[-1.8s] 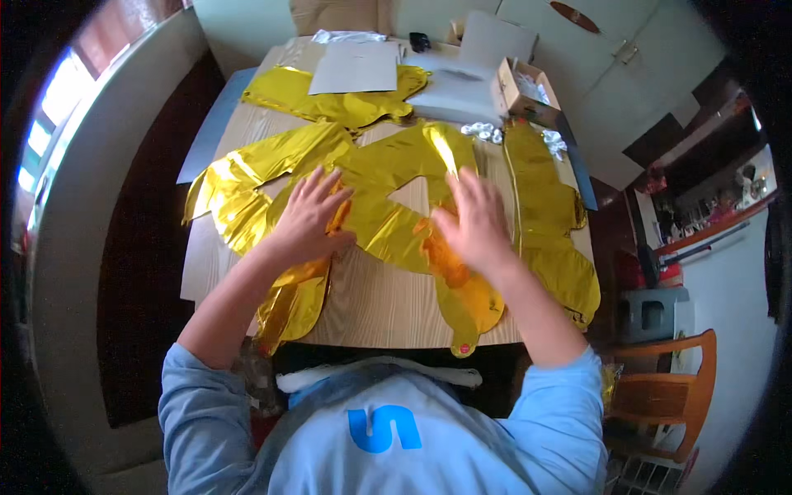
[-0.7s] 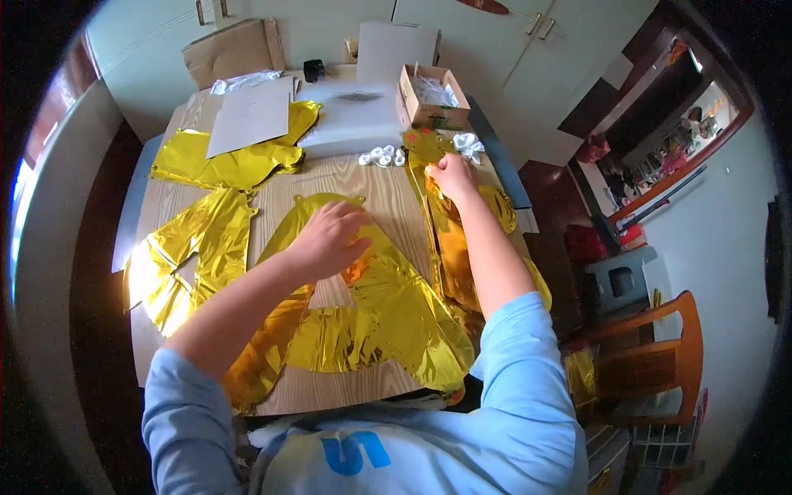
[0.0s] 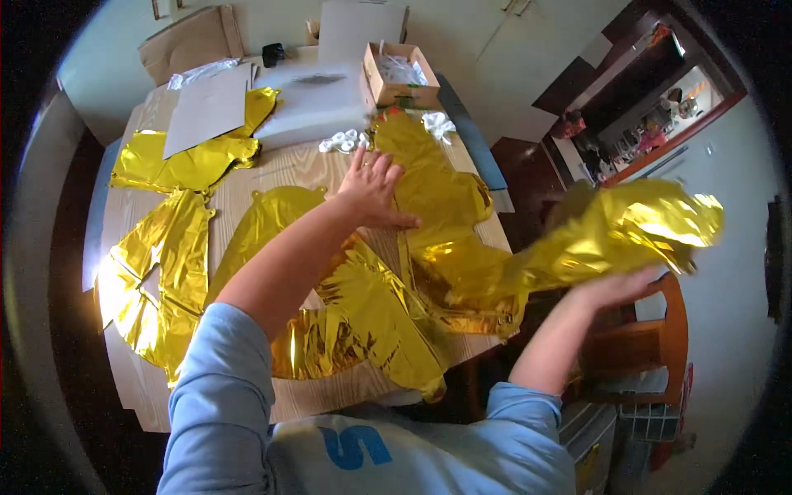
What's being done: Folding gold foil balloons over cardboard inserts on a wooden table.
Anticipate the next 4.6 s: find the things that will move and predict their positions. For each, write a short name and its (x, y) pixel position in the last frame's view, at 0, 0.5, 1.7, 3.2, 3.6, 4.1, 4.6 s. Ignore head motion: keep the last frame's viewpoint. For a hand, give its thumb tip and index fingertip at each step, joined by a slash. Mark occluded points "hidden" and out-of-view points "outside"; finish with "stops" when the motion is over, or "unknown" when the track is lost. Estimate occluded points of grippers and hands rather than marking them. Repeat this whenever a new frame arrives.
gold foil letter balloon: (606, 235) (654, 323) (278, 300) (273, 282) stops
grey cardboard sheet: (208, 109) (208, 109) (208, 109) (193, 118) (190, 107) (311, 85) (298, 86)
left hand: (415, 223)/(396, 164) (445, 285)/(449, 232) (254, 323)/(246, 284) (232, 187)/(220, 168) (233, 185)/(222, 168) (244, 173)/(232, 159) (252, 151)/(253, 147)
right hand: (639, 242)/(646, 236) (717, 304)/(718, 300) (277, 168)/(291, 168) (229, 139)/(227, 120) (223, 128)/(223, 123) (359, 76)/(357, 75) (302, 126)/(294, 123)

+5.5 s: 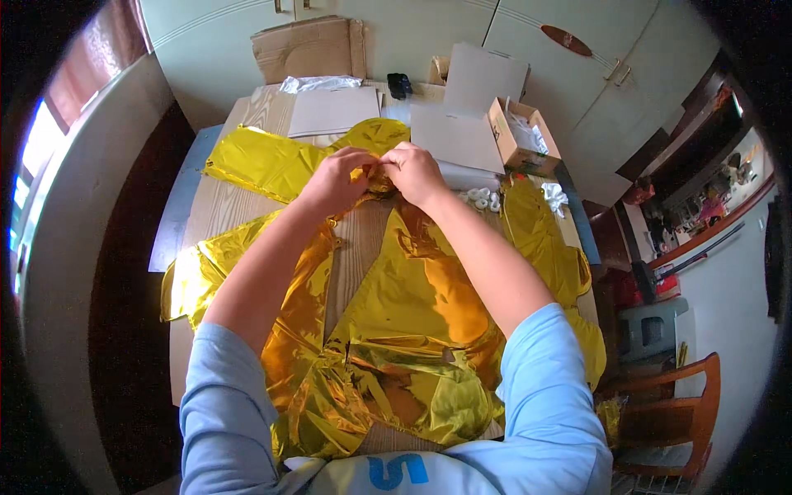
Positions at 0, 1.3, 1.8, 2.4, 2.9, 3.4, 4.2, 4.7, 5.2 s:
gold foil letter balloon: (309, 163) (311, 135) (219, 107) (251, 48) (483, 266) (450, 440) (435, 391) (442, 402) (457, 380)
left hand: (365, 172)/(367, 161) (298, 108)/(300, 107) (188, 54)/(185, 52) (201, 35)/(211, 24) (364, 374)/(376, 353) (400, 420)/(407, 384) (383, 380)/(383, 342) (392, 384)/(398, 349) (415, 382)/(418, 365)
right hand: (382, 166)/(380, 163) (348, 170)/(369, 152) (317, 194)/(323, 169) (327, 152)/(360, 110) (544, 202)/(538, 191) (527, 413)/(515, 400) (473, 432)/(470, 424) (489, 462)/(493, 459) (497, 426)/(483, 427)

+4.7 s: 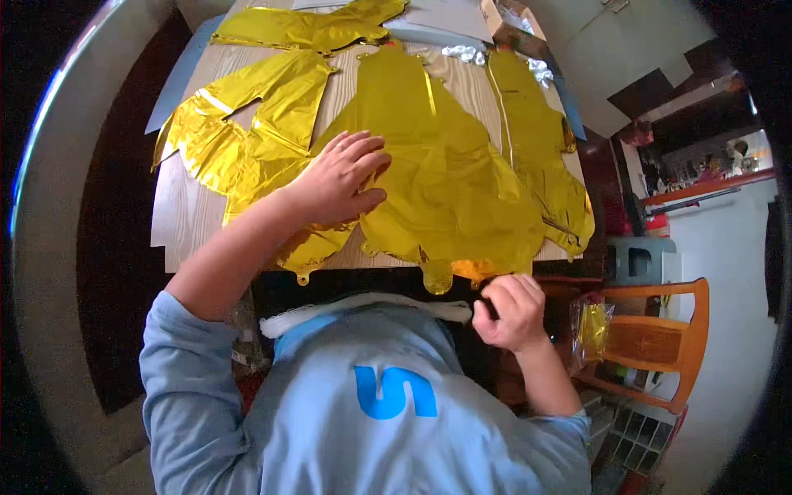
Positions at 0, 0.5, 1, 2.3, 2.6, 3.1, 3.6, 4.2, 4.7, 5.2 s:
gold foil letter balloon: (427, 179) (439, 176) (441, 167) (445, 153) (451, 155) (447, 160) (447, 149) (434, 148) stops
left hand: (376, 195)/(385, 157) (400, 183)/(403, 160) (418, 203)/(437, 191) (416, 188)/(441, 169) (425, 199)/(447, 181) (426, 213)/(450, 190) (437, 197)/(442, 159) (429, 172)/(433, 128) stops
right hand: (480, 297)/(484, 291) (487, 258)/(471, 264) (483, 257)/(481, 255) (441, 241)/(443, 207) (440, 242)/(443, 206) (454, 270)/(445, 239) (458, 267)/(444, 240) (466, 128)/(478, 127) (473, 125)/(481, 126) (475, 119)/(488, 120)

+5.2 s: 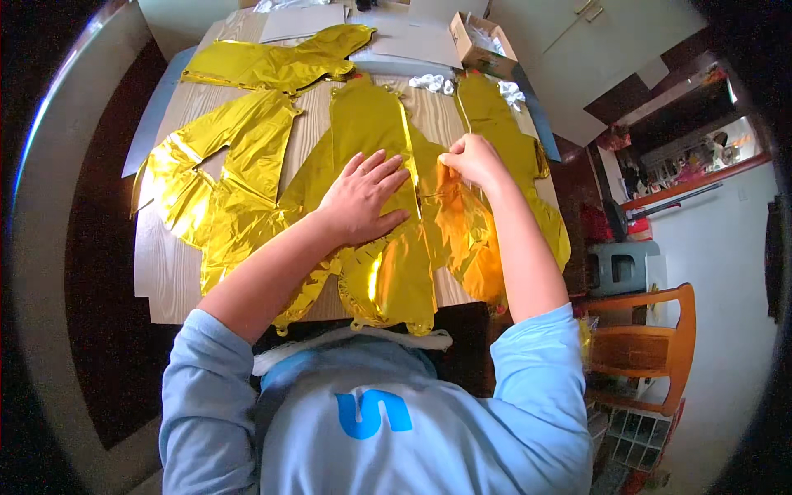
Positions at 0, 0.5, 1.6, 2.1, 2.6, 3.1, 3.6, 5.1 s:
gold foil letter A balloon: (313, 176) (313, 176) (313, 176) (313, 176) (313, 176) (444, 203) (391, 232) (375, 226)
gold foil letter balloon: (402, 192) (397, 190) (384, 194) (390, 205) (400, 206) stops
left hand: (403, 213)/(405, 169) (406, 212)/(403, 169) (349, 197)/(342, 159) (415, 227)/(404, 154) (397, 247)/(403, 182) (400, 244)/(400, 179) (363, 241)/(391, 182) (419, 168)/(428, 149)
right hand: (444, 152)/(458, 152) (420, 153)/(414, 149) (412, 178)/(412, 146) (417, 181)/(416, 150) (468, 198)/(483, 194) (499, 289)/(501, 302) (438, 248)/(429, 242) (416, 260)/(423, 210)

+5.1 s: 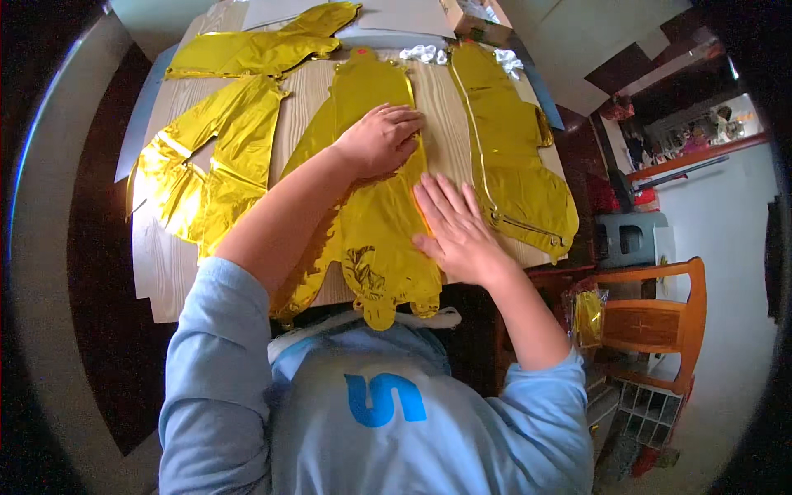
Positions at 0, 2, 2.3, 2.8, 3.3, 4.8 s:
gold foil letter A balloon: (371, 204) (382, 207) (382, 204) (385, 200) (384, 204) (371, 174)
gold foil letter balloon: (371, 89) (351, 139) (352, 140) (364, 132) (369, 131) (357, 106)
left hand: (415, 142)/(422, 122) (349, 227)/(351, 178) (350, 234)/(347, 177) (347, 236)/(347, 177) (344, 238)/(342, 179) (349, 178)/(342, 142)
right hand: (416, 237)/(421, 184) (381, 294)/(371, 268) (367, 316)/(359, 285) (359, 280)/(352, 250) (360, 291)/(354, 267) (375, 230)/(370, 198)

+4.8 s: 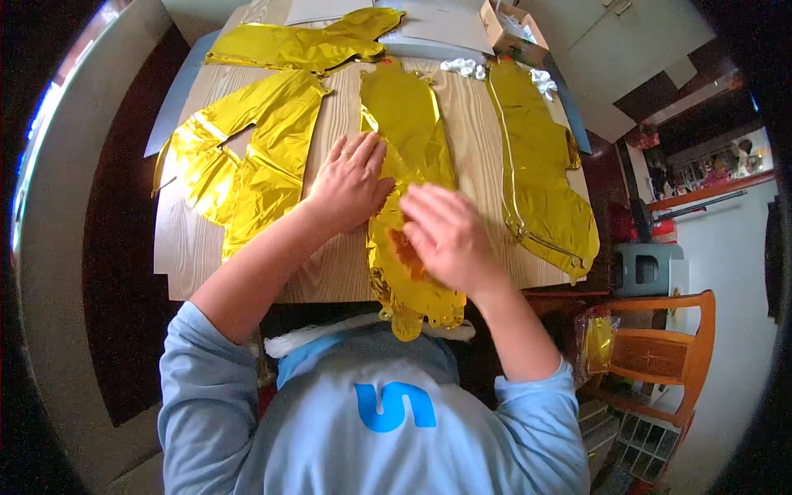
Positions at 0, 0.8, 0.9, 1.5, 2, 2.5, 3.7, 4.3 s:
left hand: (384, 182)/(381, 145) (377, 173)/(372, 125) (376, 172)/(371, 122) (373, 171)/(365, 119) (376, 172)/(367, 120) (376, 187)/(372, 141) (384, 183)/(376, 140) (404, 208)/(387, 152)
right hand: (406, 234)/(405, 202) (415, 214)/(422, 175) (415, 214)/(422, 175) (365, 272)/(365, 233) (364, 267)/(366, 230) (361, 274)/(366, 234) (367, 281)/(370, 242) (427, 218)/(435, 177)

